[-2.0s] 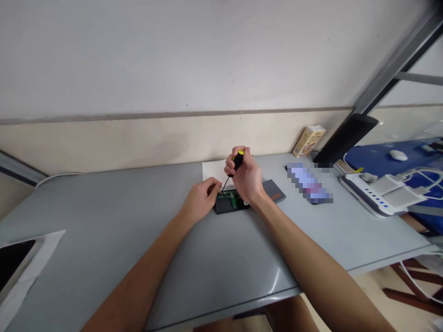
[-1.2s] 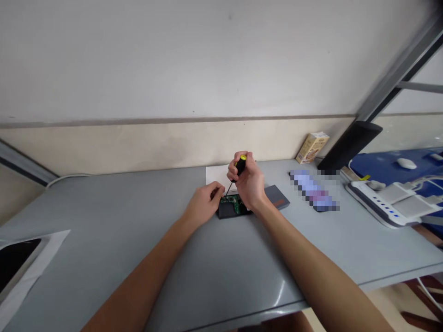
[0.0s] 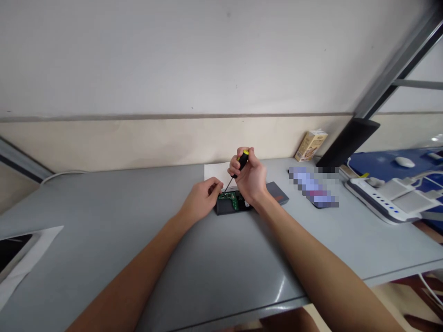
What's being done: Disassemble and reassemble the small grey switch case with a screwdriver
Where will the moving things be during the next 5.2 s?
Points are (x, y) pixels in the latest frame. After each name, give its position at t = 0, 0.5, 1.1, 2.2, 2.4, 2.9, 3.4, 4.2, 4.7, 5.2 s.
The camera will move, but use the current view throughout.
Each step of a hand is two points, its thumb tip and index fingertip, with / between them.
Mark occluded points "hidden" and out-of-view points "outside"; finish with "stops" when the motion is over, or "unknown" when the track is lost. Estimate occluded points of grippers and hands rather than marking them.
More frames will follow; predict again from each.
black and yellow screwdriver: (240, 164) (241, 164) (241, 164) (243, 164) (242, 163) (252, 161) (266, 158) (280, 152) (268, 182) (265, 182)
dark grey switch base tray: (230, 204) (230, 204) (230, 204) (230, 204) (230, 204) (230, 204) (230, 204) (234, 200) (230, 199) (239, 199)
left hand: (223, 184)/(223, 192) (224, 184)/(223, 192) (225, 186)/(224, 193) (224, 186)/(219, 196) (224, 186)/(220, 196) (225, 187)/(226, 191) (229, 176)/(227, 179) (245, 208)/(245, 185) (235, 210)/(239, 182) (245, 208)/(252, 181)
right hand: (255, 142)/(242, 156) (255, 141)/(244, 156) (252, 145)/(245, 156) (257, 141)/(246, 157) (257, 141)/(245, 156) (264, 145)/(259, 152) (283, 143)/(276, 148) (294, 138)/(290, 142) (267, 197)/(257, 183) (259, 197)/(259, 188)

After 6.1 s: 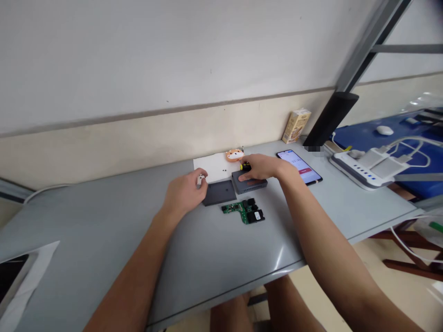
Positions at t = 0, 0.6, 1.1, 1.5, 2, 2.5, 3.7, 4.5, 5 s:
left hand: (202, 180)/(206, 178) (204, 182)/(209, 185) (239, 203)/(242, 203) (242, 205)/(245, 204) (204, 177)/(206, 181) (200, 176)/(202, 181) (198, 174)/(200, 176) stops
right hand: (239, 182)/(236, 166) (237, 181)/(235, 169) (238, 181)/(238, 171) (237, 182)/(235, 168) (237, 176)/(240, 171) stops

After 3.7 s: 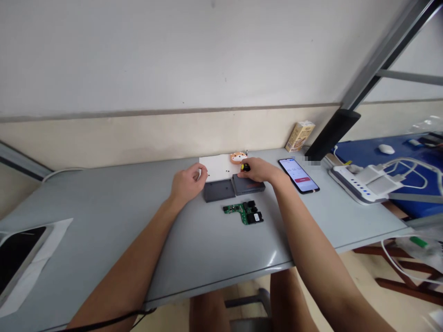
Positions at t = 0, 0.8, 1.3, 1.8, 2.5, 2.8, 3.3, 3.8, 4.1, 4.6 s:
left hand: (203, 172)/(205, 175) (204, 172)/(205, 175) (204, 172)/(205, 175) (208, 183)/(210, 186) (209, 183)/(211, 187) (207, 181)/(209, 184) (206, 179)/(207, 182) (204, 176)/(204, 180) (207, 183)/(205, 190) (207, 187)/(206, 193)

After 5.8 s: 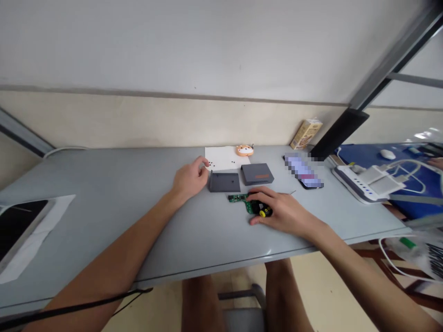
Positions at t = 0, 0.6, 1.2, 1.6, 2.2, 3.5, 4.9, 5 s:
black and yellow screwdriver: (267, 209) (246, 179) (241, 182) (242, 182) (247, 177) (254, 159) (257, 157) (259, 157)
green circuit board: (250, 203) (231, 178) (227, 180) (227, 180) (228, 182) (231, 186) stops
left hand: (202, 172)/(207, 167) (205, 177)/(207, 176) (205, 178)/(208, 178) (206, 178)/(208, 179) (219, 178)/(223, 174) (230, 191)/(234, 179) (230, 193)/(231, 180) (229, 192)/(231, 180)
right hand: (253, 222)/(248, 202) (232, 186)/(233, 180) (228, 190)/(230, 181) (228, 190)/(229, 180) (235, 178)/(230, 172) (255, 148)/(250, 159) (264, 144)/(257, 154) (266, 144)/(259, 155)

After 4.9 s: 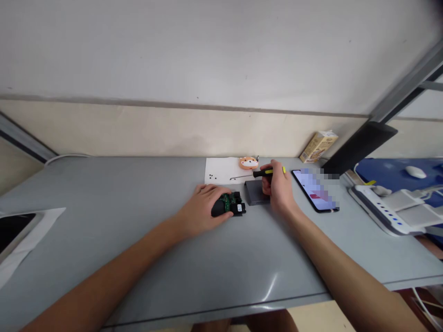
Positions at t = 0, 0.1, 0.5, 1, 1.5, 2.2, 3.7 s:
black and yellow screwdriver: (262, 173) (264, 174) (267, 177) (264, 182) stops
left hand: (229, 213)/(231, 197) (229, 212)/(231, 198) (229, 212)/(230, 198) (226, 199)/(225, 200) (228, 199)/(230, 200) (226, 199)/(228, 201) (227, 203)/(228, 206)
right hand: (271, 159)/(262, 169) (272, 160)/(264, 170) (277, 163)/(267, 174) (274, 163)/(263, 179) stops

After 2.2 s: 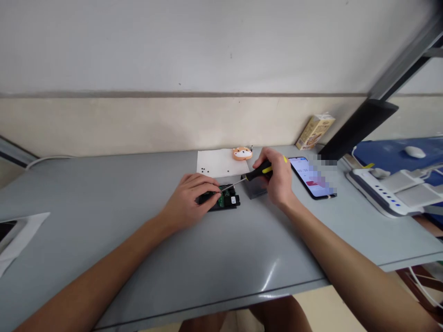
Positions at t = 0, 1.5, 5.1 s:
right hand: (267, 151)/(258, 170) (263, 150)/(255, 170) (258, 152)/(252, 168)

